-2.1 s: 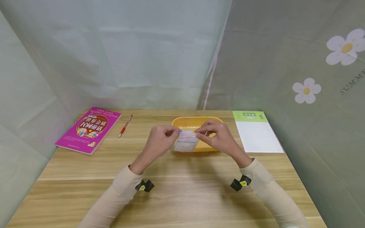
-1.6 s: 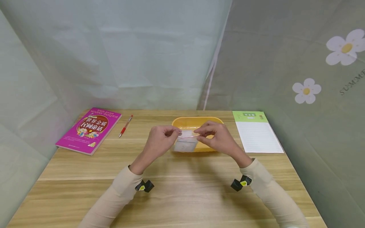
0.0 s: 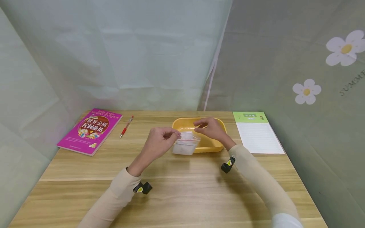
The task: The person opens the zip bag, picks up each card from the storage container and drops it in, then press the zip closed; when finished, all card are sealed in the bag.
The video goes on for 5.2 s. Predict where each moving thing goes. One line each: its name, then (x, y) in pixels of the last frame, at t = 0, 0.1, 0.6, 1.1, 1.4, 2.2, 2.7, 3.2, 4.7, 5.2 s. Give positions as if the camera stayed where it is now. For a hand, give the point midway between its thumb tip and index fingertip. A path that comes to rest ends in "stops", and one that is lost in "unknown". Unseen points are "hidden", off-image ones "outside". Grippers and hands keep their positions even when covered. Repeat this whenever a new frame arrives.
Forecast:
white card with small drawing: (187, 136) (187, 136) (187, 136) (187, 136) (186, 135) (187, 134) (189, 133) (193, 130) (198, 117) (196, 121)
right hand: (188, 128) (188, 128) (186, 130) (184, 132) (185, 132) (185, 132) (189, 129) (194, 125) (204, 112) (202, 117)

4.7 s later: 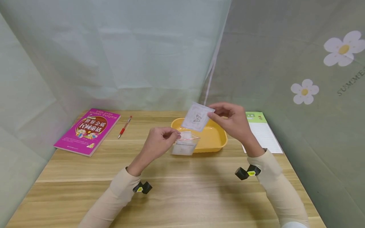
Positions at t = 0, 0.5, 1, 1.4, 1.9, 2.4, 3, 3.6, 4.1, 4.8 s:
white card with small drawing: (197, 117) (194, 122) (193, 129) (190, 134) (187, 137) (187, 138) (186, 141) (185, 147) (184, 148) hidden
right hand: (203, 112) (201, 117) (199, 125) (195, 130) (194, 131) (194, 133) (191, 135) (189, 139) (189, 139) (192, 127)

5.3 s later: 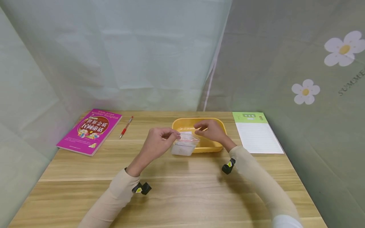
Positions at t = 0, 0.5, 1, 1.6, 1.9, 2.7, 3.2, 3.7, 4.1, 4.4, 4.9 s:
white card with small drawing: (186, 136) (186, 136) (186, 136) (186, 136) (186, 136) (186, 136) (187, 136) (189, 134) (191, 134) (192, 133) (194, 127)
right hand: (189, 130) (185, 132) (185, 133) (185, 134) (185, 134) (185, 133) (185, 133) (188, 131) (190, 130) (191, 127) (195, 120)

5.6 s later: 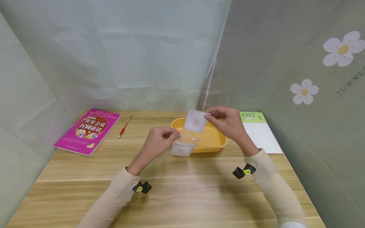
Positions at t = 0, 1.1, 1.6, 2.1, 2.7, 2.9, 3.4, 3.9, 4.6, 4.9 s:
white card with small drawing: (196, 121) (194, 126) (192, 130) (188, 137) (186, 140) (186, 140) (186, 139) (185, 140) (183, 145) (183, 146)
right hand: (200, 115) (202, 121) (199, 127) (194, 132) (194, 134) (193, 134) (194, 135) (190, 135) (187, 138) (188, 138)

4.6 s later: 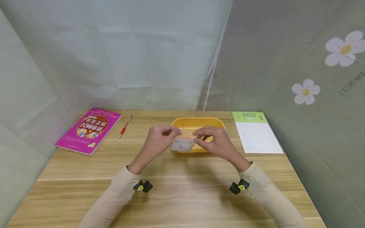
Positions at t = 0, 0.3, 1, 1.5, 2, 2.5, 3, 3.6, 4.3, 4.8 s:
clear zip bag with red seal: (183, 142) (184, 143) (186, 144) (185, 145) (186, 146) (187, 146) (188, 147) (186, 146) (178, 147) (170, 143)
left hand: (173, 132) (173, 132) (174, 136) (173, 136) (174, 139) (176, 139) (177, 140) (176, 139) (171, 140) (157, 135)
right hand: (187, 138) (188, 138) (191, 135) (190, 136) (190, 139) (188, 140) (187, 140) (187, 141) (178, 141) (169, 137)

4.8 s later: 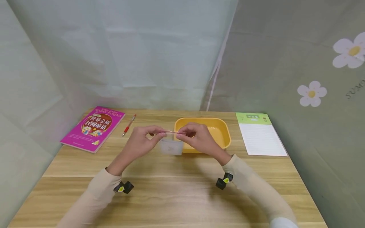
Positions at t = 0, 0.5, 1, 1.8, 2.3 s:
clear zip bag with red seal: (172, 143) (160, 141) (150, 142) (145, 143) (144, 144)
left hand: (160, 135) (146, 131) (136, 132) (134, 128) (134, 128)
right hand: (171, 137) (159, 133) (149, 134) (146, 129) (147, 130)

